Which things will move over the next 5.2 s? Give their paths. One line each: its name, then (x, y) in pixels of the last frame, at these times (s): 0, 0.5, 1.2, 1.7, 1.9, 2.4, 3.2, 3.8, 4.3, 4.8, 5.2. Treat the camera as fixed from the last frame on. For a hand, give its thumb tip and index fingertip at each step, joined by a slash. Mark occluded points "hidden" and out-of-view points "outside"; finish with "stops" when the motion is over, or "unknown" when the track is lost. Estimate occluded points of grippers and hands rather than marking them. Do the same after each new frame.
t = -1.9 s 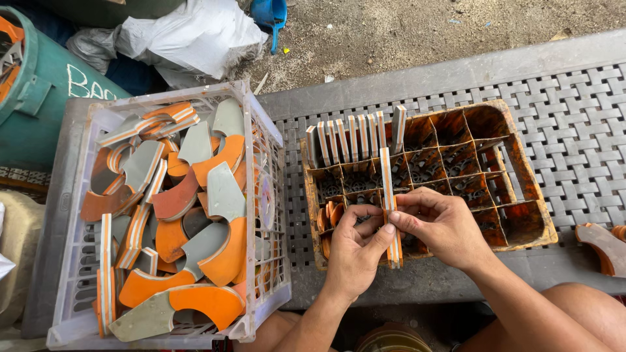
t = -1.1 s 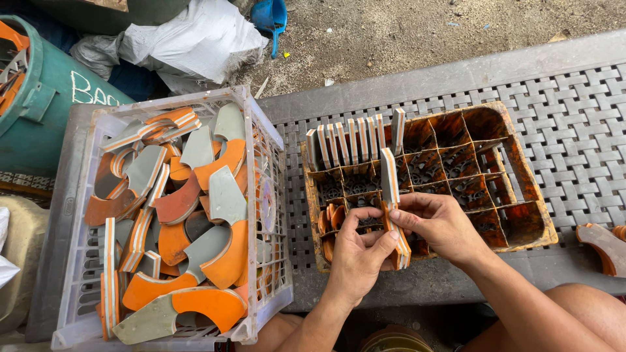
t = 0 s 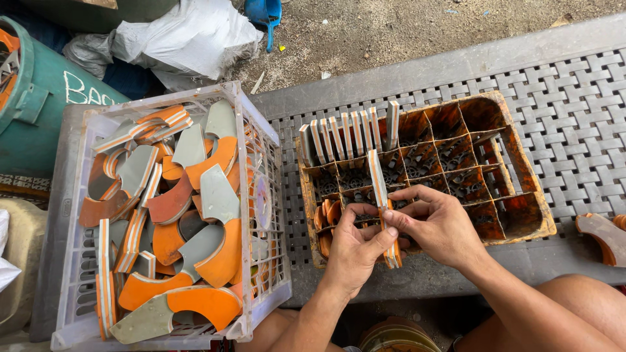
gray layered blade-shaped piece with orange handle: (383, 205) (385, 205) (384, 209) (405, 198) (401, 198) (406, 195) (418, 194) (417, 193) (409, 239) (417, 270) (419, 260)
left hand: (390, 227)/(379, 211) (392, 228)/(380, 212) (390, 234)/(380, 212) (396, 242)/(391, 231) (392, 243)/(391, 229) (411, 259)/(392, 210) (405, 265)/(388, 215) (394, 241)/(385, 237) (376, 256)/(421, 263) (414, 253)/(424, 279) (394, 232)/(425, 257)
right hand: (389, 214)/(388, 202) (392, 217)/(392, 199) (392, 219)/(393, 208) (405, 209)/(405, 196) (405, 216)/(397, 205) (417, 217)/(412, 202) (432, 219)/(410, 189) (415, 206)/(409, 191) (414, 238)/(392, 232) (438, 247)/(412, 260) (453, 238)/(404, 250)

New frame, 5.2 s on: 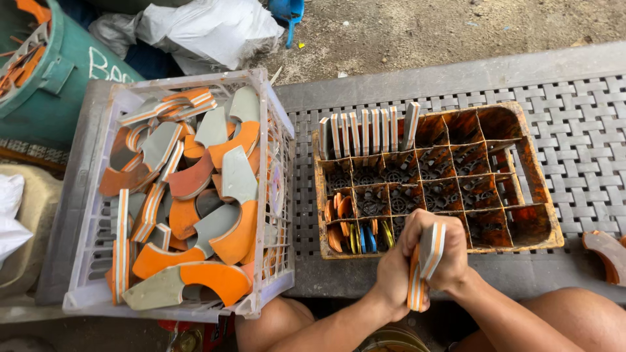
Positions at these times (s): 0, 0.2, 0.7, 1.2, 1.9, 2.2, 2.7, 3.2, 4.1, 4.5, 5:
gray layered blade-shaped piece with orange handle: (424, 264) (373, 211) (164, 143) (195, 126) stops
gray layered blade-shaped piece: (410, 126) (410, 126) (410, 126) (410, 126) (494, 95) (392, 178) (362, 179) (405, 250) (329, 179) (326, 166) (325, 162)
pale lavender plastic basket of gray and orange pieces: (186, 196) (186, 196) (186, 196) (186, 196) (186, 196) (186, 196) (186, 196) (189, 209) (188, 202) stops
left hand: (403, 233)/(432, 259) (338, 236)/(347, 243) (130, 177)/(122, 174) (420, 288)/(408, 265) (391, 203)/(377, 184) (378, 197)/(360, 166) (344, 206)/(345, 189) (380, 287)/(393, 276) (321, 203)/(332, 186) (323, 183)/(331, 171) (319, 173)/(334, 167)
right hand: (465, 238)/(414, 249) (493, 185)/(459, 190) (425, 209)/(438, 209) (451, 180)/(460, 172) (494, 55)/(495, 52) (415, 167)/(428, 172) (352, 228)/(349, 213) (223, 260)/(238, 253) (372, 186)/(373, 179) (377, 244)/(374, 221) (375, 246)/(374, 228)

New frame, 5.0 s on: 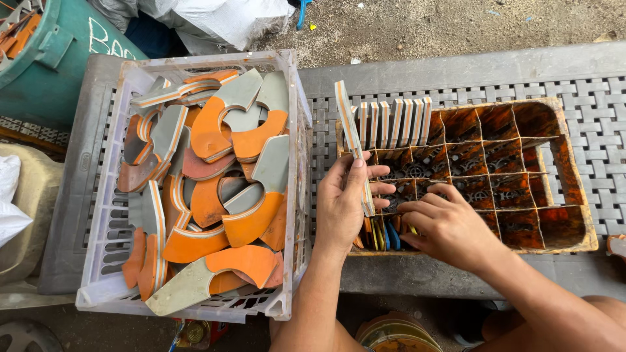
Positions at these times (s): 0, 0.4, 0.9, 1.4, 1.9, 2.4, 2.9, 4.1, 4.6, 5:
gray layered blade-shaped piece: (355, 149) (406, 174) (436, 208) (477, 201) (496, 172) (493, 179) (486, 178) (472, 169) (469, 172) (515, 197)
curved brown-orange handle piece: hidden (475, 217) (458, 209) (449, 194) (462, 187) (469, 189) (464, 189) (457, 194) (450, 194) (489, 213)
left hand: (358, 161)/(371, 155) (412, 191)/(419, 182) (447, 216)/(455, 219) (466, 227)/(457, 210) (476, 209)/(456, 192) (481, 207)/(466, 188) (477, 203)/(466, 188) (463, 212)/(459, 180) (462, 211)/(450, 177) (499, 229)/(491, 213)
right hand: (405, 239)/(406, 220) (500, 205)/(486, 178) (463, 200)/(453, 196) (465, 216)/(451, 202) (486, 189)/(471, 169) (473, 192)/(465, 179) (467, 192)/(461, 179) (472, 179)/(473, 165) (471, 181)/(466, 174) (508, 204)/(488, 177)

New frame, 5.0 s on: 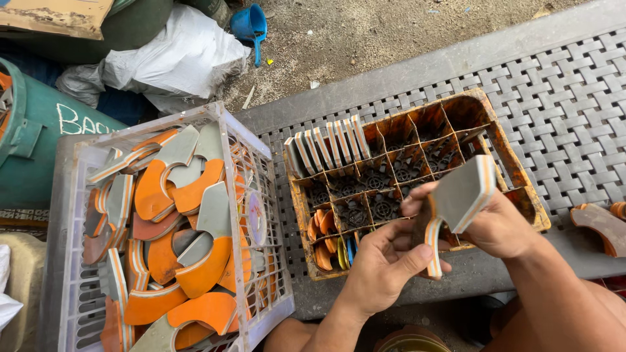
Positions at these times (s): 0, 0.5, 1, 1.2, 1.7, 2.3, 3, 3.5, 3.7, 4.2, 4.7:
gray layered blade-shaped piece: (445, 207) (439, 202) (434, 206) (439, 202) (428, 208) (296, 178) (310, 185) (362, 194) (374, 194) (386, 201) (390, 202)
curved brown-orange handle piece: (424, 227) (411, 226) (408, 227) (408, 223) (419, 218) hidden hidden hidden hidden hidden hidden
curved brown-orange handle piece: hidden hidden hidden hidden hidden hidden (386, 238) (426, 216) (417, 220) (406, 229) (406, 232)
left hand: (424, 247)/(428, 226) (432, 243)/(412, 211) (426, 237)/(415, 218) (429, 237)/(405, 211) (424, 245)/(414, 216) (311, 195)/(314, 181) (319, 203)/(329, 188) (368, 214)/(379, 201) (379, 217)/(385, 204) (392, 224)/(395, 208) (396, 227)/(397, 208)
right hand: (442, 214)/(422, 189) (420, 225)/(412, 196) (412, 223)/(408, 198) (417, 220)/(413, 191) (416, 218)/(416, 194) (400, 234)/(394, 222) (400, 228)/(377, 221) (419, 209)/(415, 179) (417, 214)/(414, 187) (407, 218)/(404, 199) (407, 220)/(402, 199)

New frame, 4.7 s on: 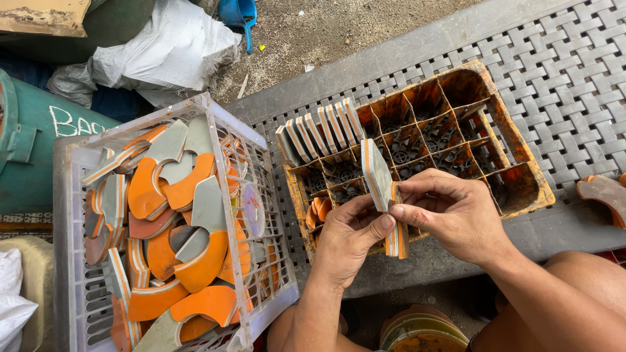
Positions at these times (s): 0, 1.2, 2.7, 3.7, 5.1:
gray layered blade-shaped piece: (383, 194) (378, 186) (401, 185) (422, 176) (348, 137)
curved brown-orange handle piece: (401, 223) (397, 214) (411, 228) hidden (357, 178)
left hand: (390, 218)/(392, 199) (398, 223)/(401, 197) (410, 235)/(408, 222) (432, 247)/(414, 212) (379, 242)/(354, 240)
right hand: (402, 211)/(397, 190) (412, 262)/(395, 169) (409, 204)/(416, 203) (428, 199)/(446, 199) (350, 156)/(348, 144)

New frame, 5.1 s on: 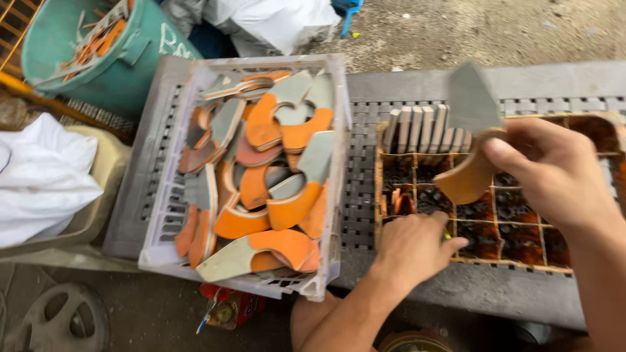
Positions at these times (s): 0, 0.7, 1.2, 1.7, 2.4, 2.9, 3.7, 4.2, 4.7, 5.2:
gray layered blade-shaped piece: (481, 132) (221, 154) stops
gray layered blade-shaped piece: (468, 140) (468, 140) (468, 140) (570, 118) (428, 152) (431, 161) (463, 181) (477, 193) stops
curved brown-orange handle piece: (469, 176) (248, 176) stops
curved yellow handle piece: hidden hidden (450, 242) (450, 242) (450, 242) (476, 235) (530, 220) (493, 227) (487, 229) (483, 230)
left hand: (470, 244)/(436, 234) (464, 251)/(441, 237) (446, 202)/(430, 215) (464, 188)/(446, 169) (445, 166)/(442, 155) (445, 176)/(451, 162) (486, 195)/(498, 187) (499, 206)/(505, 207) (501, 213)/(507, 208) (506, 218)/(511, 214)
right hand: (493, 148)/(489, 138) (305, 72)/(310, 62) (484, 136)/(491, 98) (618, 86)/(619, 92) (474, 251)/(466, 236) (459, 248)/(451, 243) (538, 201)/(525, 172) (518, 209)/(516, 181) (514, 211)/(509, 186) (505, 209)/(503, 190)

